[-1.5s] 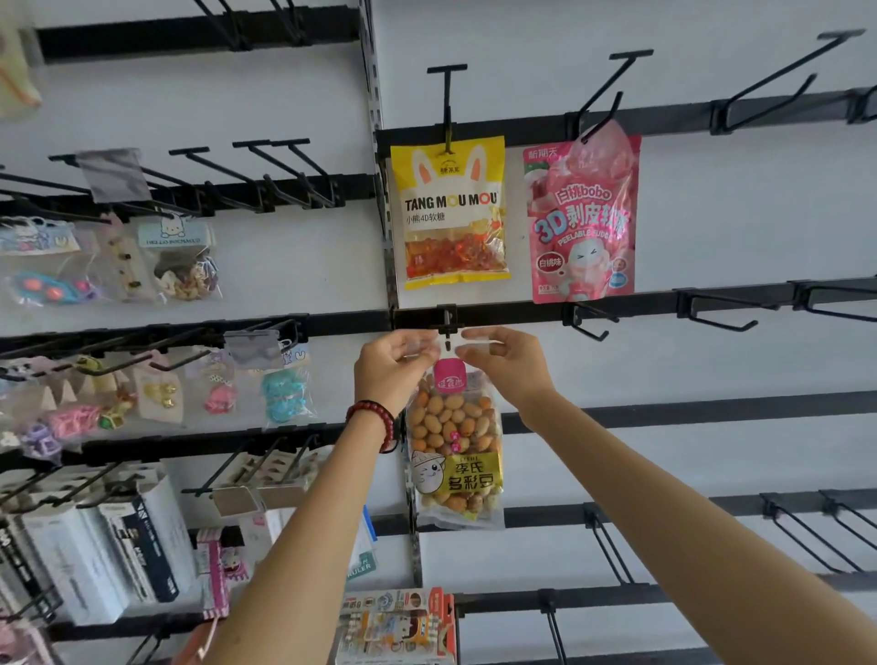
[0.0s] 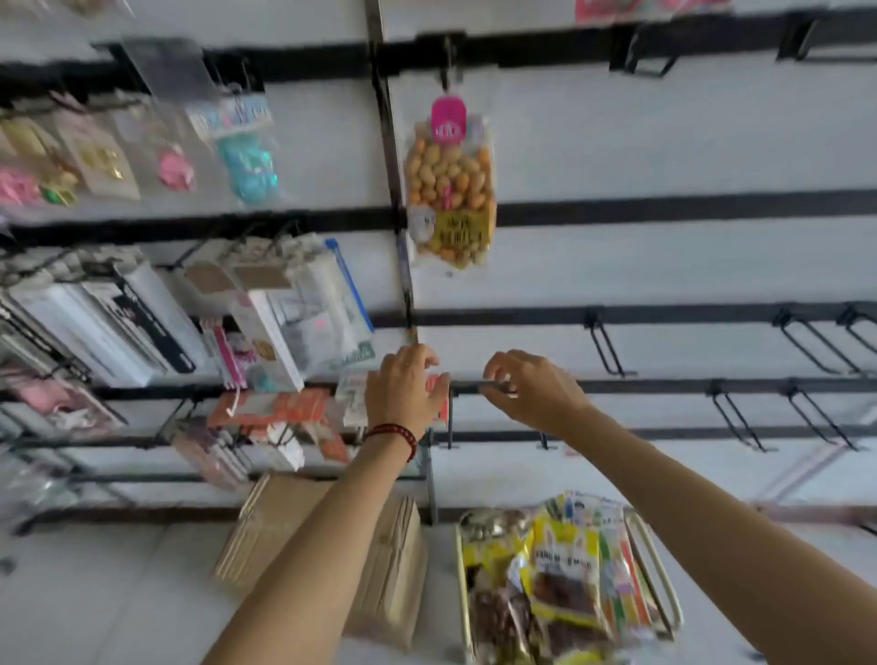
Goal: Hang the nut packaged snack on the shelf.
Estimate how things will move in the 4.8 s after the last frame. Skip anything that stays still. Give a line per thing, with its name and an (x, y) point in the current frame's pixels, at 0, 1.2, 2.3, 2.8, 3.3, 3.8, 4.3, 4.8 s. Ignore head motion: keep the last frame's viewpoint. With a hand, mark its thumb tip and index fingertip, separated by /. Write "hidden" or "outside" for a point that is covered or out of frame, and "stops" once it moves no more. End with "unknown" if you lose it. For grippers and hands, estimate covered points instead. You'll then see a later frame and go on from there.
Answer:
clear bag of brown nuts with maroon label: (499, 624) (499, 624) (501, 573) (542, 600) (548, 601) (552, 602) (559, 610) (555, 624)
clear bag of multicolored nuts with pink label: (496, 525) (496, 525) (496, 525) (496, 525) (496, 525) (506, 524) (492, 543) (492, 575)
left hand: (447, 370)/(434, 363) (494, 606)/(485, 575) (475, 550)/(471, 556) (504, 570)/(489, 563) (470, 537)/(465, 524) (476, 528)/(477, 527) (483, 578)/(487, 575) (507, 625)/(498, 607)
right hand: (480, 382)/(486, 372) (575, 626)/(589, 591) (518, 605)/(538, 589) (565, 564)/(565, 570) (568, 568)/(567, 569) (573, 571)/(571, 569) (581, 579)/(585, 587) (575, 597)/(579, 605)

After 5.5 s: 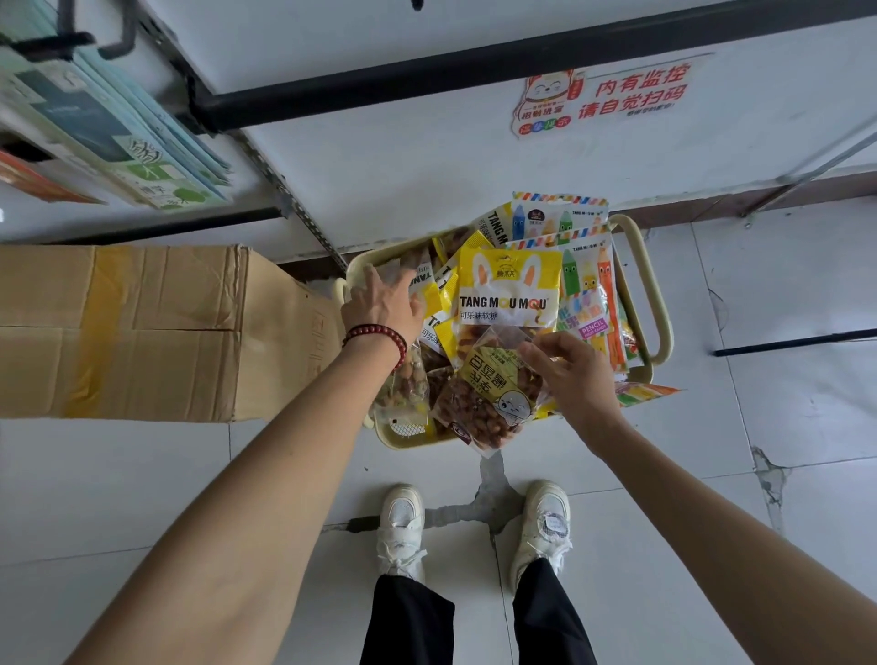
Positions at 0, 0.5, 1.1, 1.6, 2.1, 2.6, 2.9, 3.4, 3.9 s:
clear bag of brown nuts with maroon label: (491, 391) (492, 400) (545, 396) hidden hidden hidden hidden hidden hidden
clear bag of multicolored nuts with pink label: (400, 377) (379, 408) (299, 418) (43, 420) outside hidden hidden hidden hidden
left hand: (412, 294)/(406, 269) (353, 330)/(344, 293) (245, 358)/(252, 332) outside unknown
right hand: (524, 344)/(528, 352) (518, 362)/(522, 374) (622, 364)/(597, 368) unknown

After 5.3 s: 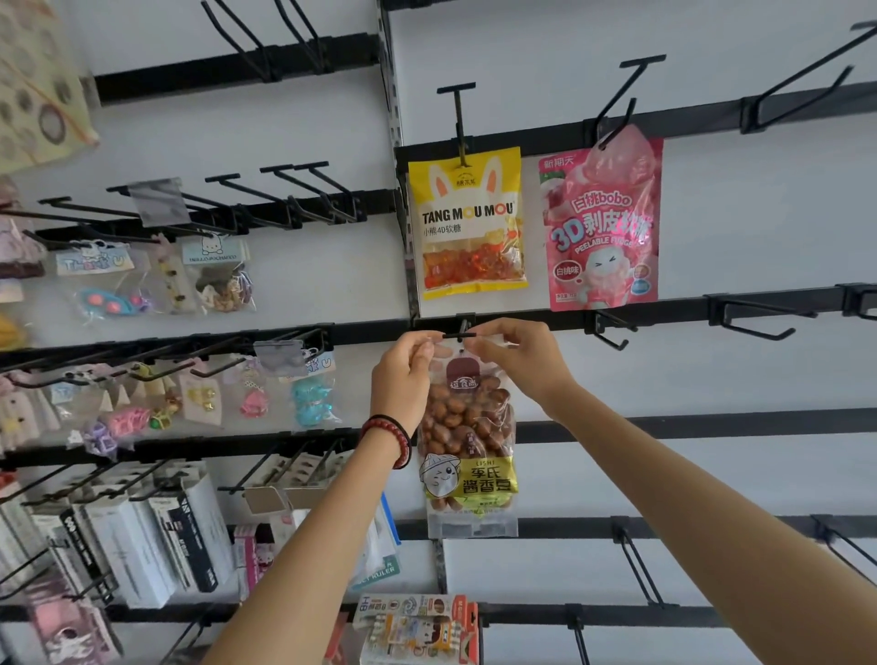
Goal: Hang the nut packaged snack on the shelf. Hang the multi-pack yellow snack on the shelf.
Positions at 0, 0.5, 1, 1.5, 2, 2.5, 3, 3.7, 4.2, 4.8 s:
left hand: (424, 341)/(441, 334) (429, 350)/(444, 344) (440, 347)/(441, 345) (446, 373)/(437, 337) (458, 481)/(420, 432) outside outside outside outside outside
right hand: (465, 341)/(468, 338) (471, 347)/(471, 345) (471, 340)/(479, 339) (471, 343)/(478, 330) (481, 417)/(528, 368) outside/(535, 663) outside outside outside outside

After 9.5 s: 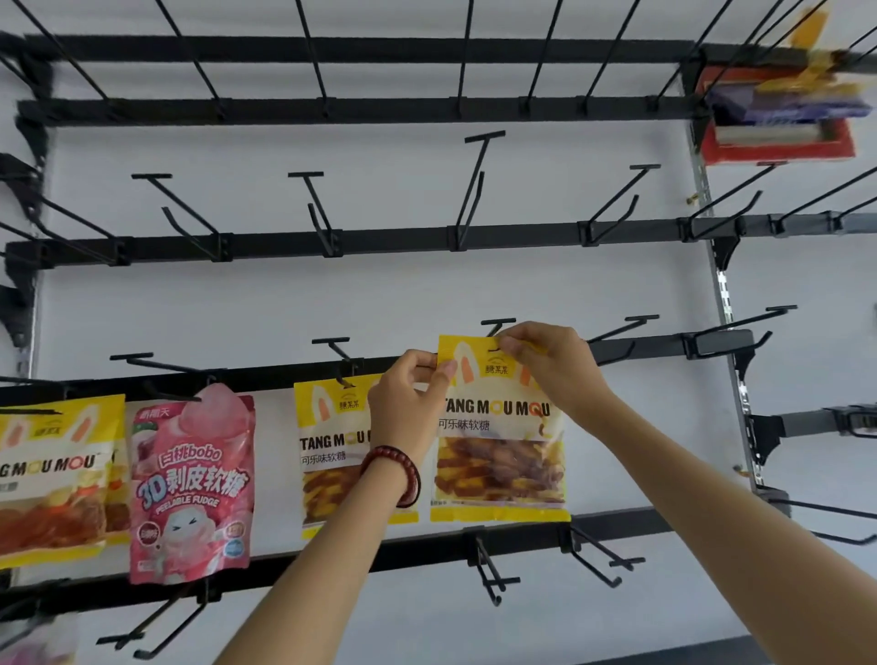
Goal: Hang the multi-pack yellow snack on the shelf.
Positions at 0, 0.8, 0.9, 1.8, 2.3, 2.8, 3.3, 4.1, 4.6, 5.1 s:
yellow Tang Mou Mou cola gummy bag: (500, 429) (488, 436) (482, 429) (487, 410) stops
left hand: (451, 357)/(444, 366) (453, 400)/(435, 400) (448, 402)/(425, 398) (454, 536)/(446, 536) outside outside unknown
right hand: (503, 336)/(493, 345) (487, 370)/(490, 362) (486, 370)/(492, 360) (519, 516)/(508, 503) outside outside outside outside outside outside

